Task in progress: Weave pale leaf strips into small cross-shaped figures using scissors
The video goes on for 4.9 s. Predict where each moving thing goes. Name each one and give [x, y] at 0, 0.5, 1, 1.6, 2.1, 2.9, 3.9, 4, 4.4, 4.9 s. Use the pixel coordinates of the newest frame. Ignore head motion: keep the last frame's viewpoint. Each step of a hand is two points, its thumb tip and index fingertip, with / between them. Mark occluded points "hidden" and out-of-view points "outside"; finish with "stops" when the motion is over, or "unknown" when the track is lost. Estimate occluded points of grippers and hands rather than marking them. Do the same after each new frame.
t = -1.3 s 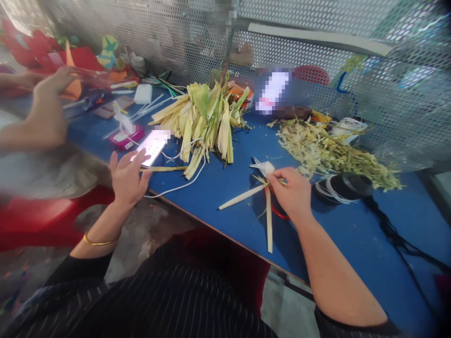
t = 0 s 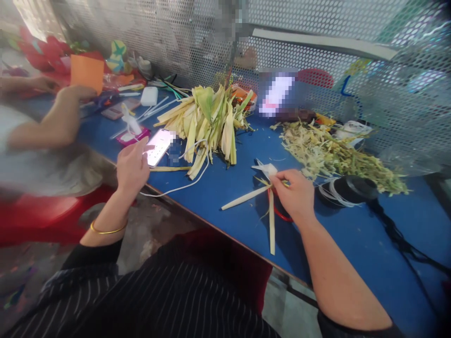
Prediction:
pale woven leaf-strip figure: [271, 187] [270, 186] [270, 187] [270, 187] [270, 186] [270, 187] [279, 183] [282, 182] [277, 185] [273, 177]
left hand: [148, 156]/[152, 138] [159, 158]/[159, 141] [148, 154]/[147, 139] [149, 156]/[149, 143] [150, 157]/[150, 145] [174, 186]/[162, 205] [285, 183]/[278, 179] [283, 182]/[281, 180] [281, 185]/[282, 187] [277, 174]/[277, 179]
right hand: [273, 177]/[274, 183] [272, 177]/[274, 182] [273, 177]/[274, 182] [273, 178]/[274, 182] [272, 177]/[274, 183] [272, 178]/[274, 183] [284, 173]/[283, 178] [286, 172]/[285, 175] [278, 174]/[277, 178] [280, 173]/[275, 175]

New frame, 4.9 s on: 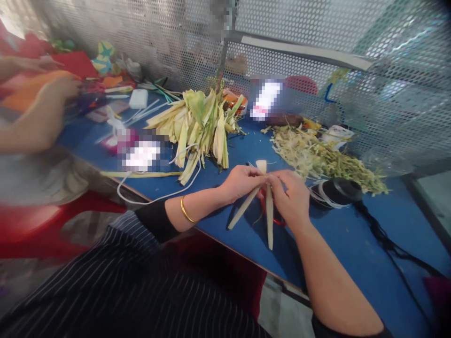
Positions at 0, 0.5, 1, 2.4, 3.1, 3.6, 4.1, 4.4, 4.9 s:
pale woven leaf-strip figure: [265, 181] [266, 184] [262, 185] [272, 185] [269, 178] [276, 197] [259, 169] [261, 168] [272, 173]
left hand: [269, 178]/[269, 184] [264, 176]/[263, 181] [139, 168]/[132, 150] [278, 181]/[271, 179] [277, 172]/[274, 179] [287, 200]/[281, 208] [265, 160]/[270, 165] [269, 160]/[273, 165] [279, 165]/[281, 175]
right hand: [272, 177]/[267, 179] [263, 181]/[263, 179] [260, 181]/[260, 183] [275, 177]/[271, 180] [282, 176]/[278, 179] [279, 177]/[281, 182] [266, 190]/[259, 190] [264, 190]/[253, 182] [282, 179]/[278, 178]

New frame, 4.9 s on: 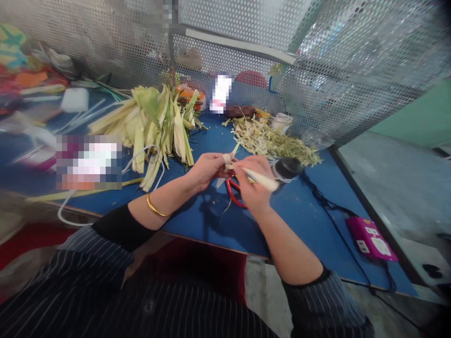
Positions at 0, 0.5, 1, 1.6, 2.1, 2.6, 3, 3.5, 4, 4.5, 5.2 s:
pale woven leaf-strip figure: [230, 163] [238, 165] [224, 155] [235, 166] [239, 166] [231, 162] [232, 162] [228, 159] [234, 163] [232, 161] [234, 164]
left hand: [234, 155]/[238, 163] [238, 171]/[244, 167] [226, 152]/[227, 152] [234, 167]/[238, 166] [241, 172]/[241, 170] [235, 165]/[236, 162] [235, 165]/[236, 160] [233, 159]/[231, 155] [236, 166]/[236, 164] [232, 162]/[233, 159] [235, 168]/[236, 166]
right hand: [238, 167]/[235, 167] [245, 159]/[240, 165] [233, 172]/[226, 158] [240, 166]/[236, 165] [245, 161]/[244, 167] [243, 167]/[241, 178] [240, 177]/[237, 178] [251, 170]/[241, 164] [257, 155]/[251, 162] [245, 171]/[250, 180] [241, 171]/[246, 179]

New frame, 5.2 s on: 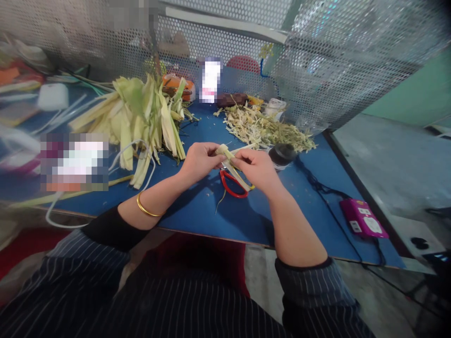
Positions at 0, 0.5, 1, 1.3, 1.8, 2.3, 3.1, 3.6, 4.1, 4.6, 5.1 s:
pale woven leaf-strip figure: [225, 154] [230, 165] [236, 185] [234, 178] [233, 175] [227, 162] [221, 144] [220, 148] [221, 148] [221, 149] [231, 160]
left hand: [227, 158]/[228, 157] [228, 169]/[229, 172] [236, 190]/[238, 196] [242, 183]/[240, 188] [242, 170]/[242, 178] [232, 157]/[232, 164] [228, 150]/[230, 150] [225, 146]/[227, 147] [228, 144]/[227, 152] [229, 146]/[226, 155] [237, 157]/[231, 169]
right hand: [233, 161]/[239, 168] [233, 155]/[233, 155] [250, 142]/[252, 152] [252, 139]/[252, 149] [258, 136]/[252, 143] [240, 153]/[234, 158] [219, 159]/[220, 169] [215, 174]/[224, 184] [242, 144]/[238, 147] [257, 139]/[254, 140] [235, 148]/[230, 155]

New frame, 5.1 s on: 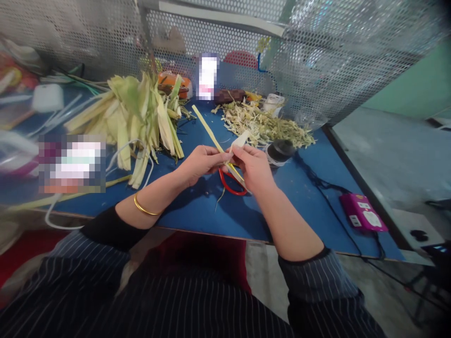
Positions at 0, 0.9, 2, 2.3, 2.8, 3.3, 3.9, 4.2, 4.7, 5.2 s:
pale woven leaf-strip figure: [228, 158] [231, 173] [221, 151] [227, 158] [229, 164] [226, 157] [222, 143] [222, 143] [220, 145] [215, 142]
left hand: [235, 154]/[228, 166] [240, 176]/[239, 185] [224, 143]/[224, 154] [232, 154]/[230, 162] [234, 164]/[232, 168] [228, 162]/[231, 166] [228, 149]/[228, 145] [227, 149]/[228, 144] [225, 148]/[224, 143] [219, 142]/[221, 139]
right hand: [232, 145]/[228, 153] [228, 152]/[234, 159] [228, 155]/[228, 161] [233, 148]/[235, 156] [234, 148]/[237, 158] [231, 150]/[232, 144] [228, 151]/[229, 159] [221, 156]/[219, 167] [219, 163]/[219, 173] [220, 153]/[220, 163]

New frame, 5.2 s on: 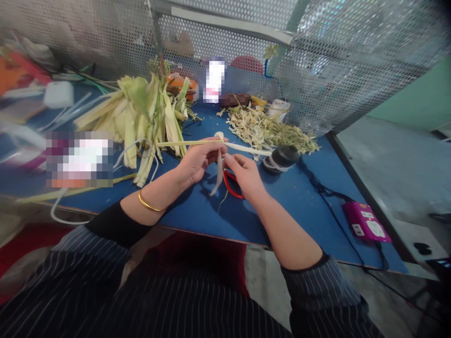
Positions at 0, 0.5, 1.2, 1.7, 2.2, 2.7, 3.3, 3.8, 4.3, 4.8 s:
pale woven leaf-strip figure: [221, 145] [223, 152] [233, 158] [235, 163] [234, 151] [234, 153] [230, 158] [228, 158] [231, 168] [229, 181]
left hand: [226, 145]/[227, 142] [227, 150]/[225, 151] [237, 160]/[234, 162] [238, 165]/[235, 169] [228, 159]/[238, 153] [234, 151]/[237, 155] [230, 156]/[231, 156] [231, 153]/[230, 155] [235, 170]/[236, 173] [237, 182]/[228, 189]
right hand: [226, 156]/[225, 166] [235, 152]/[235, 156] [240, 150]/[238, 154] [241, 149]/[240, 158] [236, 152]/[234, 152] [241, 151]/[236, 156] [229, 164]/[234, 163] [230, 161]/[237, 159] [244, 148]/[240, 152] [231, 159]/[235, 162]

